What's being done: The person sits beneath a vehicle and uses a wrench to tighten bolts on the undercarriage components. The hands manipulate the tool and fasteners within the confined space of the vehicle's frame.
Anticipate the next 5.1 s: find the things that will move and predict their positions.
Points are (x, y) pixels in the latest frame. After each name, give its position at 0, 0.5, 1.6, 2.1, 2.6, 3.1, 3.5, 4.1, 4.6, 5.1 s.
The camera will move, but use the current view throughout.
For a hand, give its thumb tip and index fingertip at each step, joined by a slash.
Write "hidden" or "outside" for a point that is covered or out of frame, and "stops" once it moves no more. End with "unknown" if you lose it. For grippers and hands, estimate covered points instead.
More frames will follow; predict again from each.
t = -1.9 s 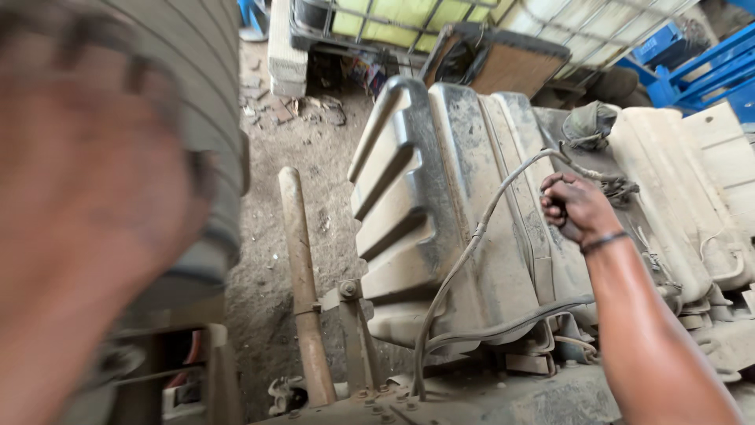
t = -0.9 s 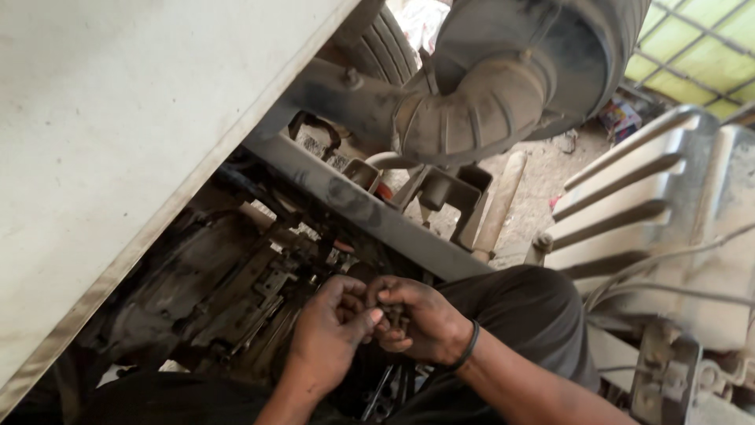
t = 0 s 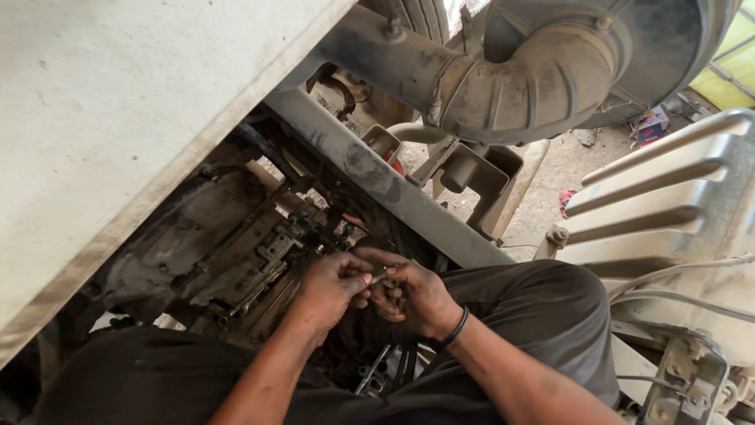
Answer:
handful of metal bolts and nuts: (394, 292) (396, 292) (389, 267) (388, 278) (360, 309) hidden hidden hidden hidden hidden
short steel bolt: (377, 277) (367, 277) (357, 271) (365, 277) hidden hidden hidden hidden hidden hidden
left hand: (369, 278)/(371, 275) (358, 276)/(360, 274) (345, 266)/(355, 263) (354, 270)/(359, 268) (303, 249)/(315, 257) (277, 216)/(283, 213) (316, 220)/(315, 222) (316, 263)/(313, 266) (320, 270)/(317, 278) (316, 234)/(315, 230)
right hand: (392, 269)/(357, 256) (383, 271)/(362, 265) (369, 275)/(371, 276) (372, 280)/(369, 290) (352, 285)/(342, 294) (317, 225)/(317, 229) (322, 234)/(326, 233) (326, 234)/(332, 237) (319, 216)/(318, 234) (318, 220)/(317, 234)

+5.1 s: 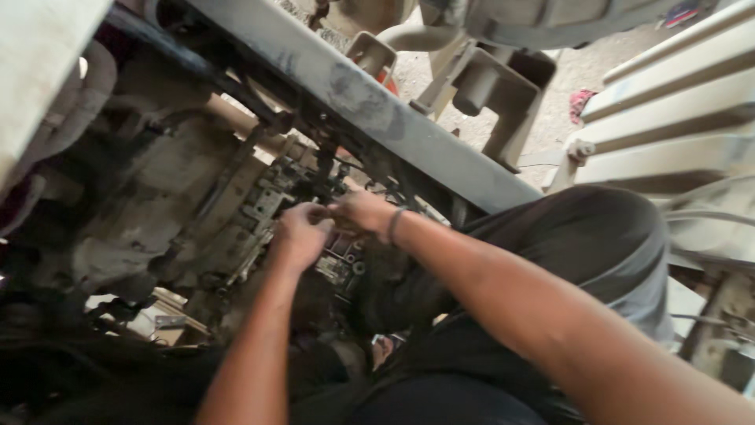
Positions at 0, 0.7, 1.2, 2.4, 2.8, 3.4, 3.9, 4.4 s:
left hand: (328, 224)/(324, 218) (293, 230)/(287, 229) (289, 221)/(287, 219) (306, 221)/(313, 236) (309, 221)/(316, 233) (304, 218)/(310, 231) (305, 218)/(312, 228) (311, 229)/(314, 229)
right hand: (327, 208)/(329, 225) (326, 256)/(332, 256) (322, 254)/(325, 254) (321, 228)/(322, 226) (319, 225)/(323, 226) (318, 217)/(320, 233) (318, 219)/(321, 231) (336, 219)/(335, 218)

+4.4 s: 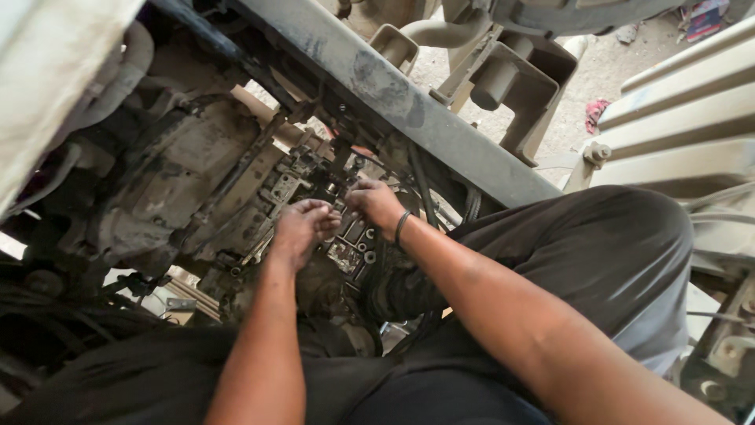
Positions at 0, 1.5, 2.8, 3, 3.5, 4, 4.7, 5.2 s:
short steel bolt: hidden hidden (327, 203) (325, 201) (326, 198) (325, 201) (312, 214) hidden
left hand: (323, 208)/(326, 208) (342, 222)/(333, 213) (319, 193)/(324, 210) (316, 188)/(326, 211) (317, 187)/(327, 205) (315, 187)/(325, 203) (280, 177)/(302, 185) (281, 167)/(305, 174)
right hand: (348, 199)/(347, 199) (337, 204)/(334, 219) (335, 198)/(335, 198) (335, 195)/(334, 193) (333, 189)/(335, 203) (333, 193)/(334, 206) (324, 192)/(321, 200) (329, 196)/(322, 194)

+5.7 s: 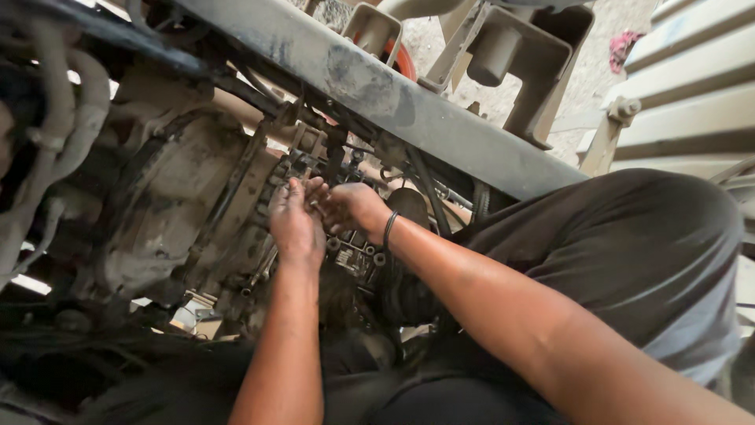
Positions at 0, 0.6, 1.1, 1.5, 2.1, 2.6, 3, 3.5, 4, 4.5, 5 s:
long black metal linkage rod: (165, 53) (165, 53) (165, 53) (156, 24) (153, 27) (162, 25) (165, 24) (165, 24) (171, 23) (165, 28) (160, 7)
left hand: (290, 181)/(306, 181) (319, 158)/(318, 156) (220, 80)/(224, 80) (185, 36)/(193, 35) (183, 32)/(181, 35) (183, 25)/(173, 34) (256, 84)/(251, 94) (278, 101)/(276, 97) (274, 67)/(265, 68) (284, 87)/(272, 87) (296, 95)/(289, 90)
right hand: (332, 194)/(326, 203) (330, 143)/(326, 163) (315, 147)/(331, 166) (323, 172)/(332, 178) (332, 159)/(330, 161) (337, 159)/(326, 152) (325, 142)/(324, 138) (302, 144)/(300, 143) (300, 136)/(306, 136) (315, 156)/(318, 157) (318, 146)/(324, 146)

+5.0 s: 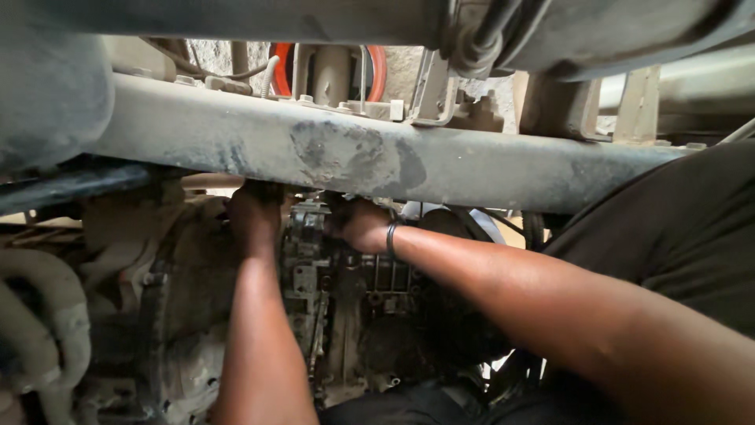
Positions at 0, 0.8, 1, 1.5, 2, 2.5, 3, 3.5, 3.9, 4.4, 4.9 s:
long black metal linkage rod: (97, 181) (98, 172) (98, 172) (70, 203) (96, 214) (97, 217) (94, 197) (81, 210) (82, 202) (70, 203) (69, 202)
left hand: (278, 182)/(268, 177) (288, 214)/(288, 204) (300, 221)/(301, 213) (125, 178)/(135, 164) (124, 195)/(128, 184) (113, 199)/(116, 189) (108, 180)/(110, 171) (106, 184)/(114, 177) (108, 185)/(115, 175) (130, 191)/(110, 177) (118, 190)/(111, 175)
right hand: (327, 231)/(331, 221) (304, 211)/(310, 207) (312, 212)/(311, 210) (333, 225)/(334, 229) (321, 203)/(326, 203) (327, 200)/(324, 194) (327, 202)/(326, 193) (285, 187)/(279, 179) (281, 196)/(281, 177) (308, 201)/(313, 189) (272, 195)/(276, 186)

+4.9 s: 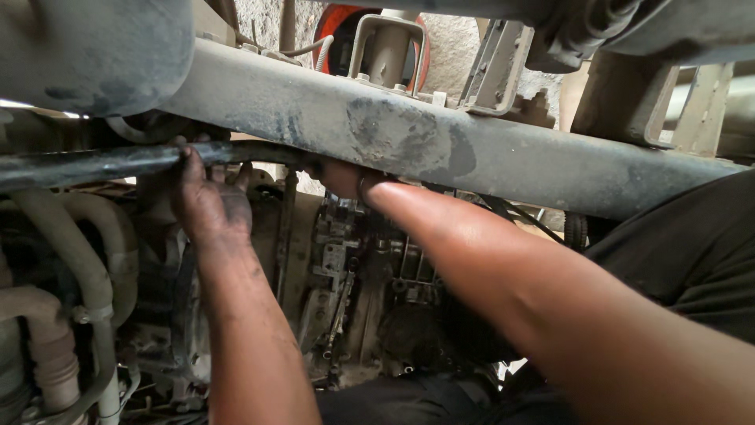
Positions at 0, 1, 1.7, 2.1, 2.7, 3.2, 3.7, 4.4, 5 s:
long black metal linkage rod: (153, 157) (156, 166) (153, 169) (159, 170) (172, 158) stops
left hand: (190, 151)/(183, 136) (189, 156)/(183, 140) (180, 155)/(188, 142) (184, 158)/(190, 144) (263, 160)/(264, 148) (319, 166)/(279, 147) (307, 163)/(279, 149) (317, 168)/(284, 150) (316, 165)/(285, 148)
right hand: (319, 173)/(324, 165) (303, 154)/(302, 146) (294, 173)/(296, 172) (315, 165)/(314, 163) (353, 171)/(354, 178) (349, 169)/(344, 171) (353, 172)/(347, 173) (349, 149)/(348, 148) (349, 153)/(347, 160)

